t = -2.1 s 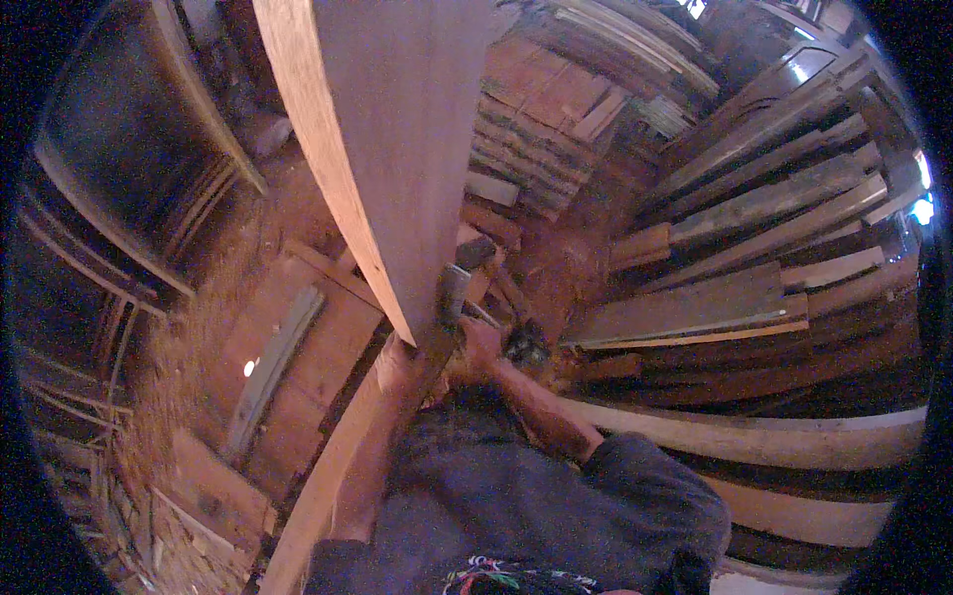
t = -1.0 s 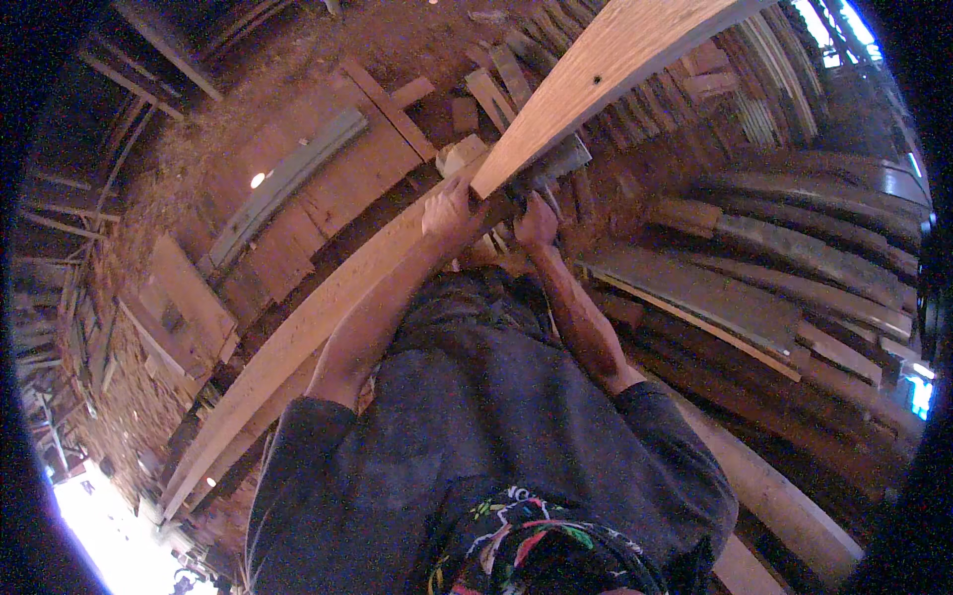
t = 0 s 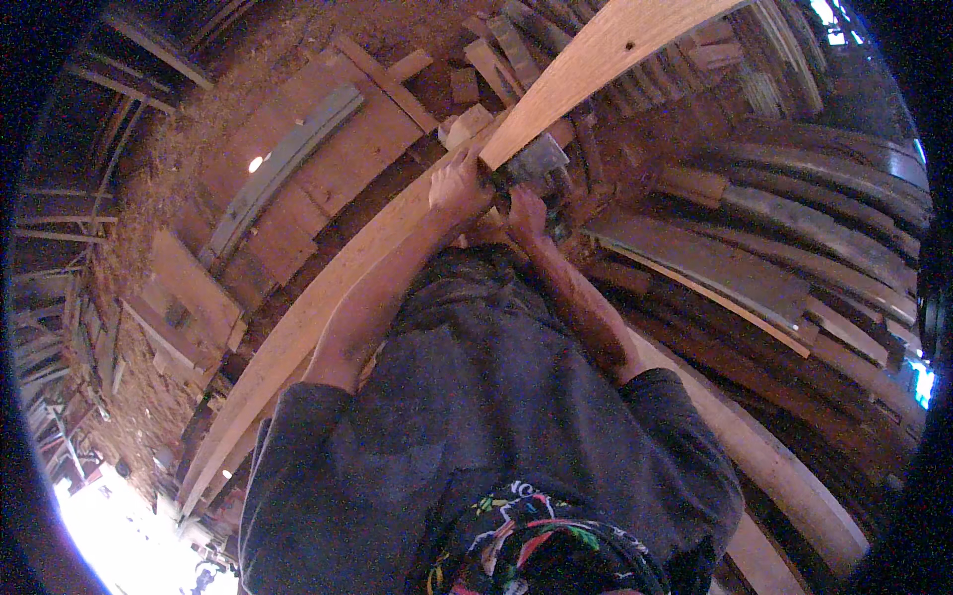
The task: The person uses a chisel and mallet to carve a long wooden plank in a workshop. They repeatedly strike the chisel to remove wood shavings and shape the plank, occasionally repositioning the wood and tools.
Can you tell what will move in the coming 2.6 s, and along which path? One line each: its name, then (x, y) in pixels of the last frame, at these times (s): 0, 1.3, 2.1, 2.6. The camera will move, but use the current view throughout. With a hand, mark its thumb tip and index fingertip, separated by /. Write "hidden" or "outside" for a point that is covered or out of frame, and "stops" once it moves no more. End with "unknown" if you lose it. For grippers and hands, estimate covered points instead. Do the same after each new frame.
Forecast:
metal try square: (530, 161) (424, 85) (461, 209) (463, 218)
left hand: (490, 180)/(481, 149) (471, 185)/(449, 169) (489, 180)/(462, 172) (492, 171)/(464, 164)
right hand: (503, 201)/(512, 192) (479, 96)/(468, 95) (459, 154)/(456, 161) (460, 157)/(457, 162)

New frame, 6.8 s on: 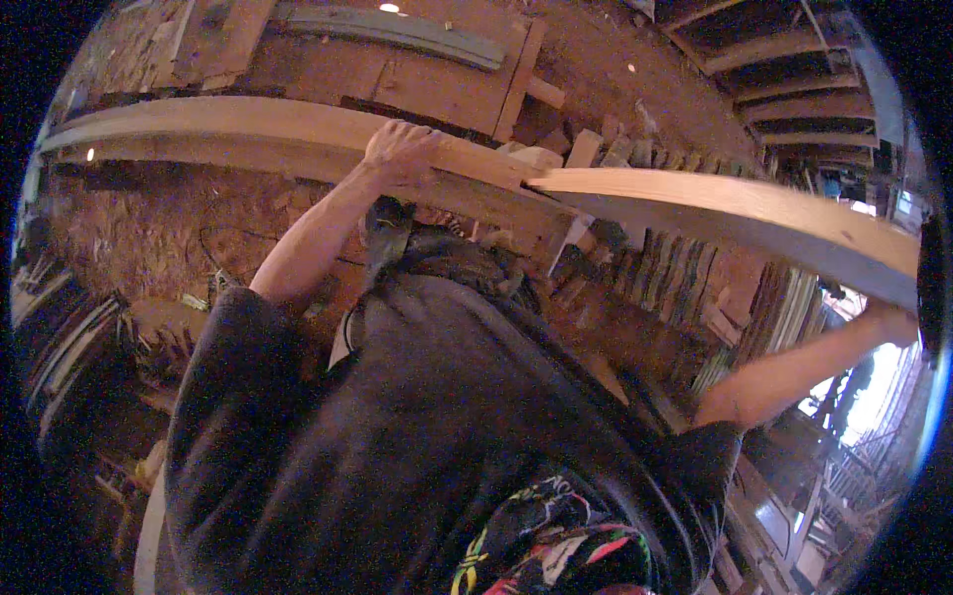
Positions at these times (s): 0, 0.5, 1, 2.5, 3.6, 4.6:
wide wooden plank with tenon: hidden hidden (717, 193) (122, 256) (134, 177) (157, 156)
hatchet with wooden handle: (603, 238) (603, 238) (603, 238) (609, 245) (626, 147) hidden
left hand: (428, 173)/(435, 137) (458, 169)/(452, 130) (606, 41)/(645, 60) unknown

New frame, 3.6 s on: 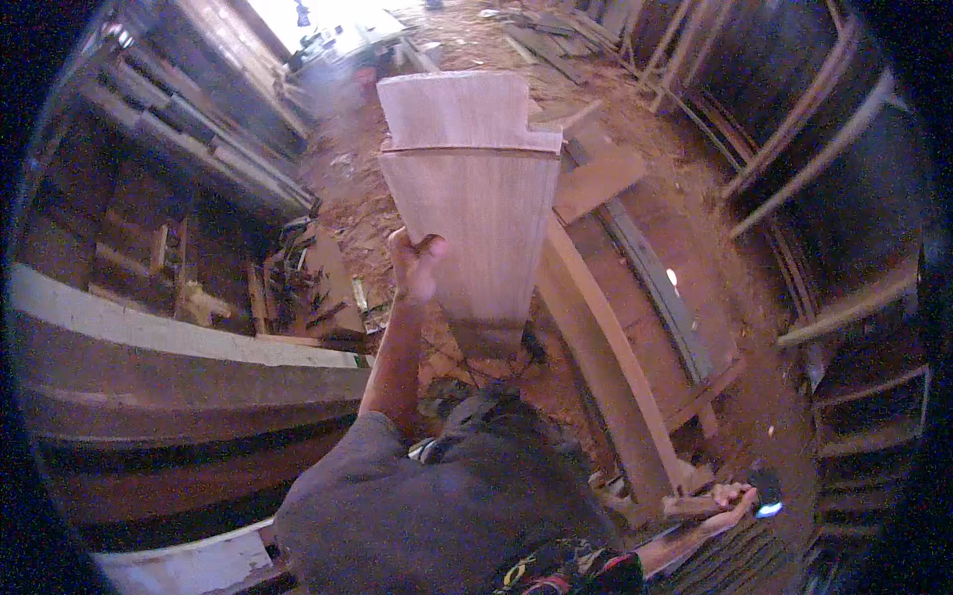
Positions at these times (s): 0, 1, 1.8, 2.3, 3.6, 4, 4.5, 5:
wide wooden plank with tenon: (474, 208) (499, 221) (432, 138) (428, 117) stops
hatchet with wooden handle: (752, 495) (513, 51) (401, 52) (431, 38) (460, 34) (446, 61) (413, 70) (396, 59)
chisel with mushroomed wooden handle: hidden hidden hidden (326, 340) (326, 340) (307, 317) (315, 165) (333, 81)
left hand: (440, 244)/(442, 234) (445, 198)/(428, 191) (372, 164)/(360, 169) (358, 310)/(360, 321) (349, 334)/(342, 343) (319, 302)/(309, 319) (305, 154)/(310, 151) (328, 73)/(339, 74)
right hand: (753, 491)/(741, 492) (488, 97)/(508, 83) (405, 73)/(402, 59) (425, 58)/(426, 49) (451, 51)/(452, 44) (442, 69)/(446, 59) (425, 81)/(428, 76) (413, 68)/(414, 69)

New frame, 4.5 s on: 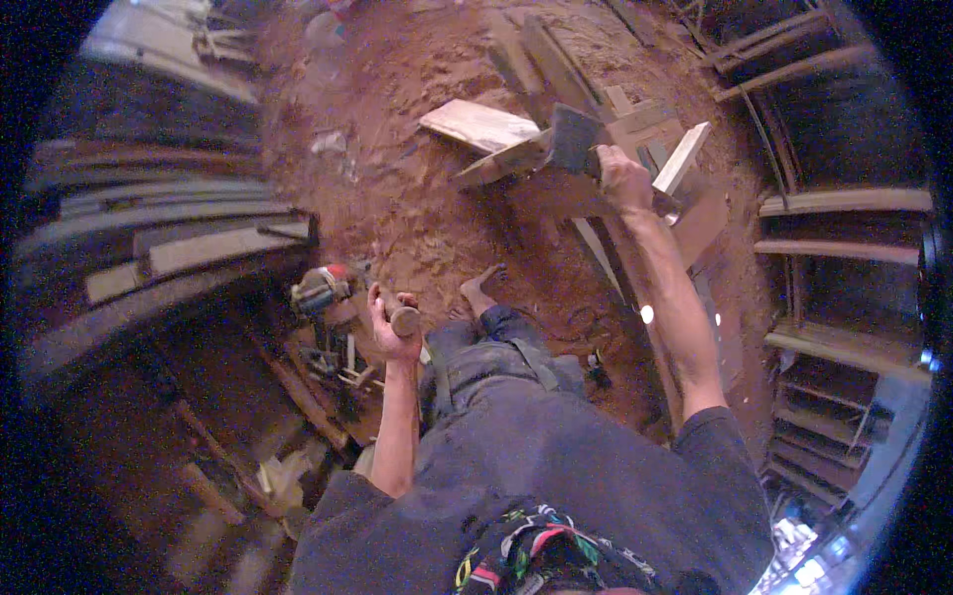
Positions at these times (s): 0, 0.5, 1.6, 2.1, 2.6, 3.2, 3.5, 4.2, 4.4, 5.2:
hatchet with wooden handle: (584, 149) (564, 140) (684, 314) (670, 337) (689, 326) (689, 312) (721, 293) (813, 262) (816, 265) (855, 334)
chisel with mushroomed wooden handle: (395, 308) (421, 177) (655, 79) (705, 120) (687, 141) (667, 129) (681, 140) (675, 131) (682, 133) (693, 158)
left hand: (375, 301)/(375, 284) (422, 178)/(432, 153) (669, 76)/(661, 86) (705, 127)/(709, 117) (716, 123)/(707, 117) (690, 109)/(678, 113) (697, 130)/(688, 133) (695, 141)/(682, 145) (697, 144)/(689, 149) (701, 171)/(687, 156)
right hand: (601, 173)/(603, 161) (594, 155)/(589, 149) (659, 312)/(660, 318) (654, 344)/(654, 339) (663, 334)/(667, 329) (659, 325)/(666, 318) (688, 314)/(696, 302) (802, 267)/(820, 240) (800, 260)/(832, 230) (881, 264)/(894, 239)

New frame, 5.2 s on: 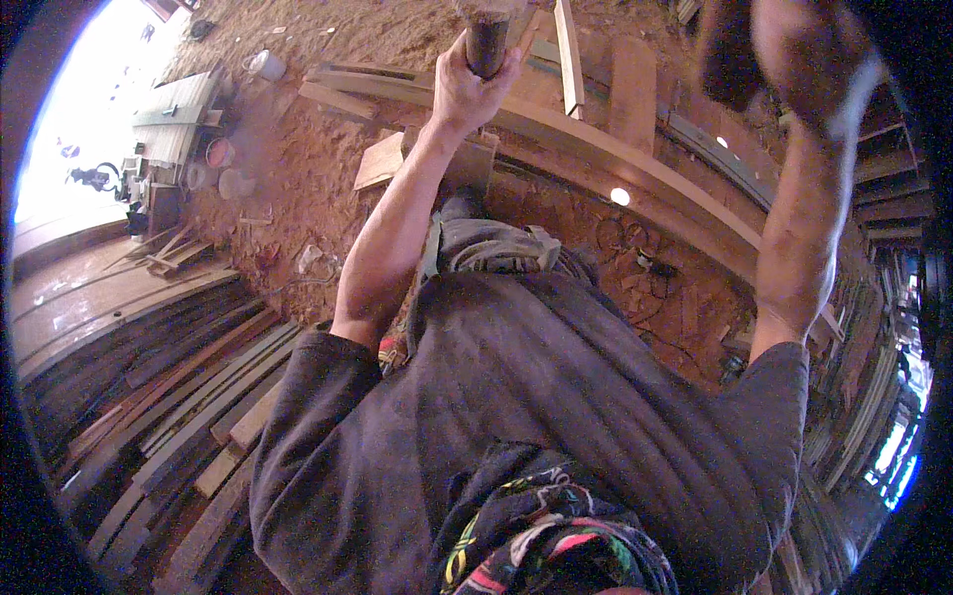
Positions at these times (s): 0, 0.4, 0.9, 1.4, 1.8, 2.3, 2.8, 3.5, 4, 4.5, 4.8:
hatchet with wooden handle: (730, 52) (727, 129) (694, 113) (565, 25) (637, 72) (544, 25) (668, 102) (705, 211) (698, 231) (707, 271) (707, 281)
chisel with mushroomed wooden handle: (482, 57) (464, 61) (470, 72) (480, 78) (482, 80) (488, 87) (458, 61) (491, 122) (529, 69) (618, 193) (602, 181)
left hand: (505, 56)/(487, 57) (496, 59)/(478, 61) (520, 72)/(505, 77) (521, 90)/(507, 93) (515, 81)/(506, 86) (521, 94)/(515, 97) (486, 54)/(482, 69) (497, 145)/(495, 126) (563, 92)/(546, 56) (643, 216)/(643, 191) (625, 205)/(621, 183)
right hand: outside outside outside (549, 55)/(568, 32) (611, 129)/(620, 106) (564, 83)/(583, 51) (635, 146)/(633, 149) (678, 222)/(671, 230) (674, 239)/(664, 245) (680, 272)/(666, 283) (680, 281)/(668, 292)

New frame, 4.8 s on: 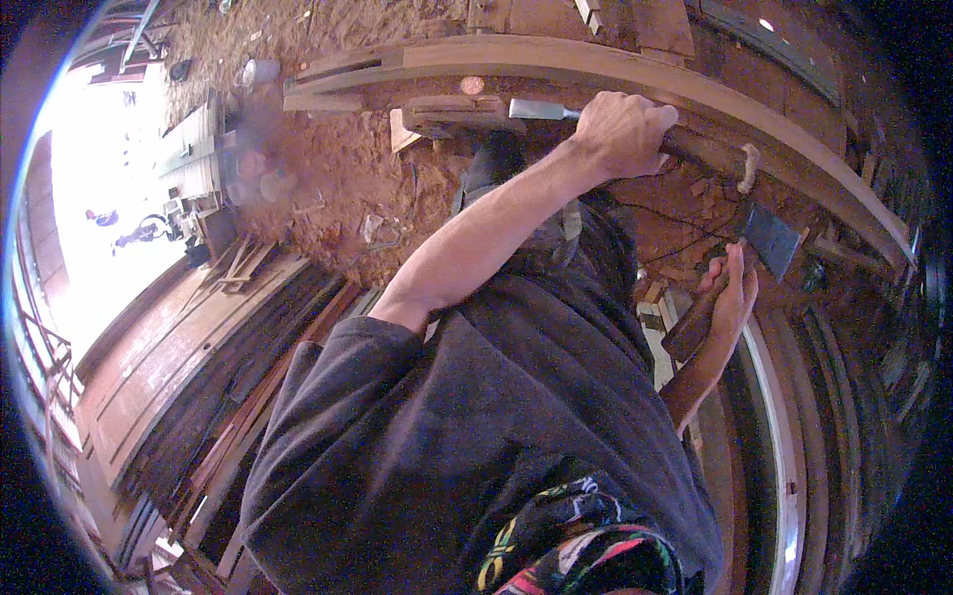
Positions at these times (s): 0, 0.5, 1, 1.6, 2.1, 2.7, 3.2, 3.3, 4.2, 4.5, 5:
hatchet with wooden handle: (768, 244) (772, 234) (838, 260) (753, 190) (751, 181) (778, 234) (843, 230) (757, 169) (771, 224) (765, 177) (758, 163)
chisel with mushroomed wooden handle: (628, 129) (600, 121) (602, 121) (593, 114) (589, 121) (602, 119) (590, 108) (586, 108) outside (473, 5) (467, 19)
left hand: (661, 157)/(652, 129) (625, 143)/(624, 114) (626, 140)/(620, 110) (616, 132)/(614, 104) (608, 133)/(611, 116) (625, 138)/(625, 113) (612, 126)/(608, 94) (608, 128)/(604, 97) outside outside/(486, 0) (499, 14)/(486, 18)
right hand: (736, 244)/(724, 254) (743, 241)/(729, 246) (803, 246)/(790, 226) (733, 205)/(724, 201) (711, 203)/(703, 202) (740, 239)/(730, 246) (781, 221)/(769, 209) (729, 199)/(721, 192) (730, 235)/(726, 230) (722, 201)/(714, 201) (707, 198)/(703, 192)

